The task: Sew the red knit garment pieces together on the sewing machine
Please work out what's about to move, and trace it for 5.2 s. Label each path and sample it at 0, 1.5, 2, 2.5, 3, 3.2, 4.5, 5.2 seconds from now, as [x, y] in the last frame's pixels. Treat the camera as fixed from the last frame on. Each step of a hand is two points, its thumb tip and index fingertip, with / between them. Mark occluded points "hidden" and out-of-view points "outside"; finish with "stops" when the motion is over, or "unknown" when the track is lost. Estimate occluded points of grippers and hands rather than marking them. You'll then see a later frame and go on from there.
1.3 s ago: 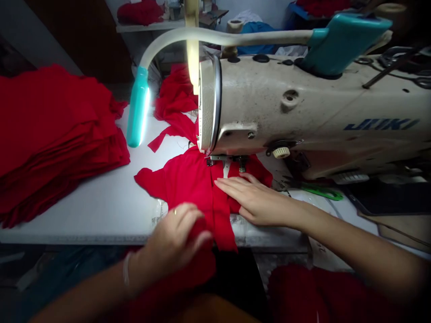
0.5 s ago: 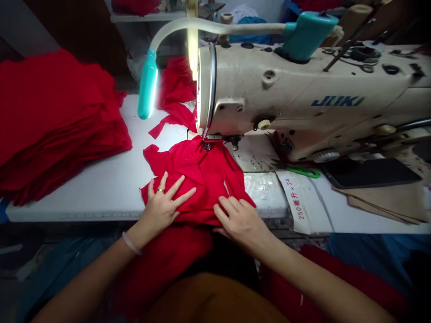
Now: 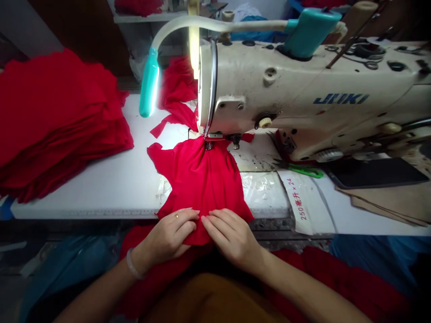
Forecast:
red knit garment: [201, 184] [202, 168] [204, 161] [210, 168] [206, 170] [206, 169] [204, 163] [201, 159]
left hand: [196, 235]/[198, 227] [194, 196]/[209, 190] [193, 173]/[207, 168] [193, 159]/[206, 153] [197, 159]/[196, 157] [204, 175]/[203, 174] [204, 183]/[210, 179] [201, 155]/[206, 152]
right hand: [212, 229]/[200, 220] [220, 181]/[212, 170] [243, 156]/[234, 163] [215, 235]/[215, 229] [201, 237]/[202, 204] [197, 237]/[198, 205] [201, 216]/[207, 198] [193, 181]/[200, 163]

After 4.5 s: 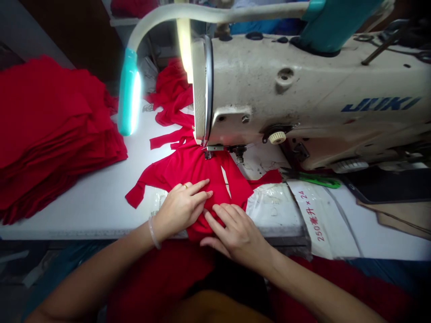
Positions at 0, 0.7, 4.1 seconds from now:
red knit garment: [202, 179] [199, 174] [176, 124]
left hand: [203, 201]/[211, 195] [199, 167]/[205, 163] [147, 185]/[159, 176]
right hand: [201, 241]/[207, 218] [192, 198]/[199, 176] [207, 245]/[198, 229]

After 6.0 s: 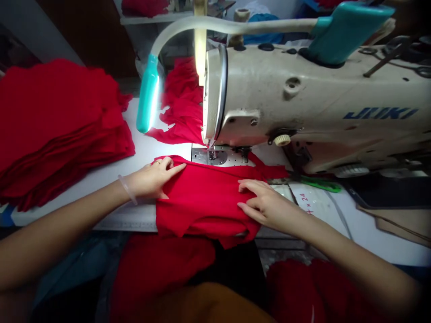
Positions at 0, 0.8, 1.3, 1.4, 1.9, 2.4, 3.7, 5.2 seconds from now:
plain red knit piece: hidden [179, 270] [181, 271] [178, 278] [153, 301] [161, 277] [161, 177] [154, 176]
left hand: [172, 198]/[187, 167] [191, 246]/[197, 238] [203, 252]/[204, 244] [199, 258]/[197, 256] [168, 275]/[156, 271] [163, 243]/[148, 249] [207, 157]/[206, 157] [199, 198]/[207, 196]
right hand: [236, 205]/[244, 214] [205, 265]/[197, 260] [218, 269]/[212, 268] [217, 272]/[211, 271] [210, 277]/[199, 279] [208, 246]/[208, 221] [211, 193]/[205, 193] [213, 195]/[209, 197]

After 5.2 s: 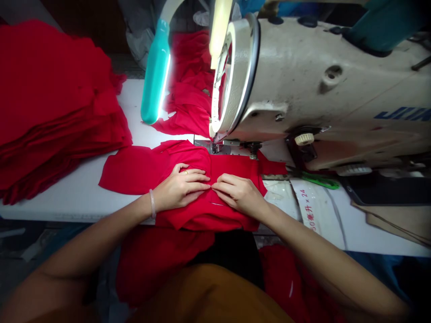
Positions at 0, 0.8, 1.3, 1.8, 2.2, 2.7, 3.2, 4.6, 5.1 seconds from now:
red knit panel with slit and straps: [212, 190] [214, 184] [213, 168] [212, 168] [212, 167] [208, 170] [211, 180] [213, 175] [220, 196]
plain red knit piece: [155, 169] [159, 163] [159, 142] [160, 141] [159, 142] [158, 142] [169, 176] [173, 173] [178, 173]
left hand: [202, 191]/[210, 190] [199, 177]/[211, 178] [205, 152]/[212, 155] [205, 155]/[210, 158] [203, 151]/[210, 154] [202, 147]/[208, 149] [211, 168]/[211, 166] [200, 186]/[209, 179] [164, 193]/[167, 184]
right hand: [217, 189]/[212, 190] [232, 186]/[220, 161] [257, 163]/[256, 162] [358, 181]/[359, 179] [310, 180]/[311, 168] [208, 178]/[210, 160] [225, 157]/[225, 158] [242, 193]/[216, 178] [210, 248]/[212, 238]

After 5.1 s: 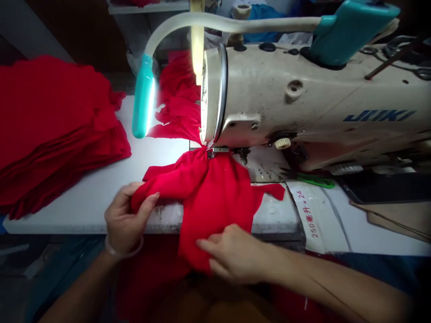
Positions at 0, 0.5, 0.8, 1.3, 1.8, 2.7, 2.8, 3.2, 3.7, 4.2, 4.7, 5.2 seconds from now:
red knit panel with slit and straps: [215, 202] [210, 193] [208, 194] [205, 191] [207, 191] [208, 190] [208, 189] [212, 186] [209, 173] [210, 187] [209, 186] [210, 183]
plain red knit piece: [172, 181] [186, 182] [187, 180] [188, 176] [190, 183] [195, 185] [195, 184] [194, 174] hidden hidden hidden hidden
left hand: [159, 201]/[161, 193] [199, 206]/[206, 195] [204, 199]/[213, 196] [198, 197]/[204, 198] [196, 212]/[210, 204] [204, 215]/[217, 209] [204, 215]/[216, 208] [194, 205]/[208, 195] [204, 181]/[208, 171] [201, 186]/[201, 185] [209, 202]/[206, 201] [211, 198]/[210, 198]
right hand: [207, 256]/[211, 246] [213, 251]/[204, 253] [220, 184]/[211, 177] [216, 185]/[207, 175] [226, 236]/[224, 227] [222, 252]/[222, 233] [222, 252]/[222, 233] [223, 232]/[220, 216] [245, 211]/[250, 216] [213, 211]/[213, 206] [210, 225]/[210, 210] [206, 236]/[204, 220]

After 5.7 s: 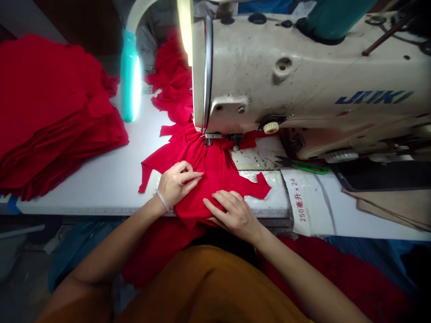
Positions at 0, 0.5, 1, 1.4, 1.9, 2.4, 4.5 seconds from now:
red knit panel with slit and straps: [205, 170] [204, 171] [206, 168] [203, 163] [201, 157] [206, 160] [182, 94]
left hand: [202, 180]/[204, 177] [204, 192]/[209, 188] [199, 183]/[206, 179] [198, 162]/[204, 158] [191, 132]/[197, 134] [200, 164]/[205, 154] [197, 112]/[201, 109]
right hand: [210, 215]/[206, 202] [205, 224]/[201, 211] [210, 201]/[209, 191] [205, 177]/[206, 166] [195, 175]/[197, 172] [212, 159]/[211, 158] unknown

